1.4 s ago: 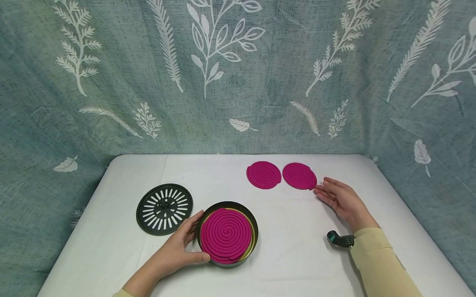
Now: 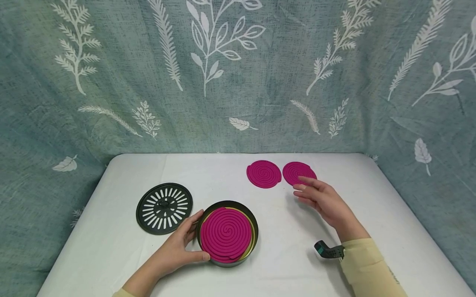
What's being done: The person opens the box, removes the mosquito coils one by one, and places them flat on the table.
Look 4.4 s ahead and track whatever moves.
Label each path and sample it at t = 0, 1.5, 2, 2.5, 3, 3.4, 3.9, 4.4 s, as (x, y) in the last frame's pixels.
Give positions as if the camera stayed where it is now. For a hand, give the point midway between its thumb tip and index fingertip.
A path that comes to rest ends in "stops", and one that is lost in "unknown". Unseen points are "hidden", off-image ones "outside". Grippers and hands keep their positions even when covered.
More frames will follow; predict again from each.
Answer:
right hand: (302, 181) (261, 196) (249, 202) (242, 204) (238, 208) (239, 206) (243, 202) (245, 203)

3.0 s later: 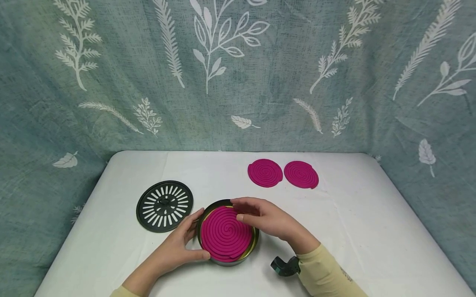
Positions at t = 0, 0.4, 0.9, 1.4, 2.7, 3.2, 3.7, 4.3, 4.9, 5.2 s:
magenta spiral mosquito coil: (227, 231) (227, 231) (228, 230) (227, 231) (230, 232) (231, 230) (234, 226) (240, 220) (248, 214) (255, 209)
right hand: (240, 207) (241, 206) (244, 201) (246, 203) (251, 214) (252, 213) (255, 210) (262, 207) (271, 202) (277, 199)

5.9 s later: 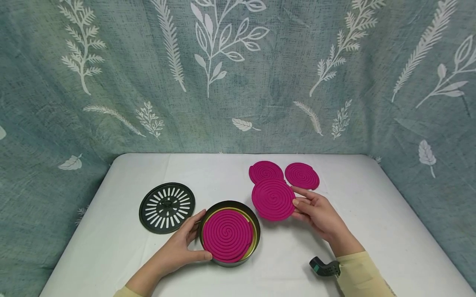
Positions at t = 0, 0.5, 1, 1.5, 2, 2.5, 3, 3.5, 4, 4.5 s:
magenta spiral mosquito coil: (274, 199) (285, 192) (299, 184) (310, 181) (320, 176) (329, 173) (336, 172) stops
right hand: (296, 193) (307, 188) (320, 185) (331, 180) (340, 177) (349, 175) (355, 175) stops

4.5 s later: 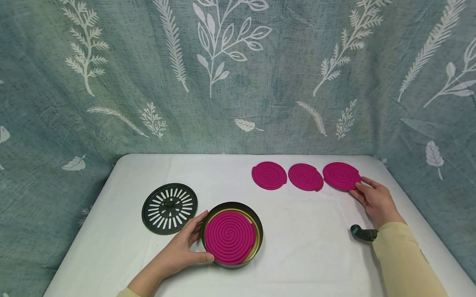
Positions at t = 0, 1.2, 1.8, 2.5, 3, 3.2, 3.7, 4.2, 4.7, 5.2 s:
right hand: (360, 179) (365, 182) (366, 181) (362, 176) (342, 173) (332, 174) (310, 176) (293, 182) (275, 188) (259, 194)

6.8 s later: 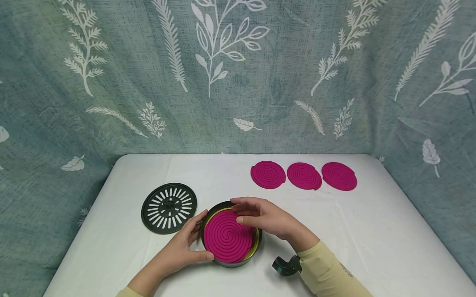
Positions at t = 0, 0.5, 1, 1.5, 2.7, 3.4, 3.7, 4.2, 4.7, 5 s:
magenta spiral mosquito coil: (228, 235) (228, 235) (228, 234) (228, 234) (231, 234) (232, 234) (232, 234) (231, 231) (234, 221) (241, 218)
right hand: (239, 208) (241, 206) (242, 205) (243, 204) (245, 211) (247, 213) (247, 212) (248, 209) (255, 203) (261, 202)

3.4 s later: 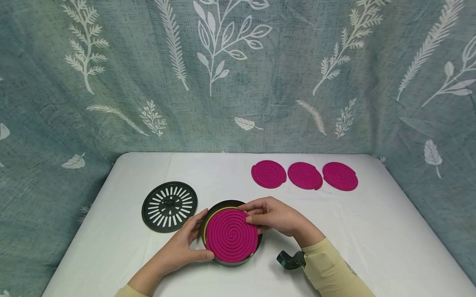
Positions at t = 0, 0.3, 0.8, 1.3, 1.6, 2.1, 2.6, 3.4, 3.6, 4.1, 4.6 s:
magenta spiral mosquito coil: (233, 233) (233, 233) (232, 230) (235, 221) (241, 217) (253, 209) (266, 204) (281, 203) (279, 207) (275, 214) (275, 214)
right hand: (248, 212) (248, 212) (248, 208) (255, 203) (262, 201) (274, 197) (288, 194) (303, 195) (301, 198) (297, 200) (296, 200)

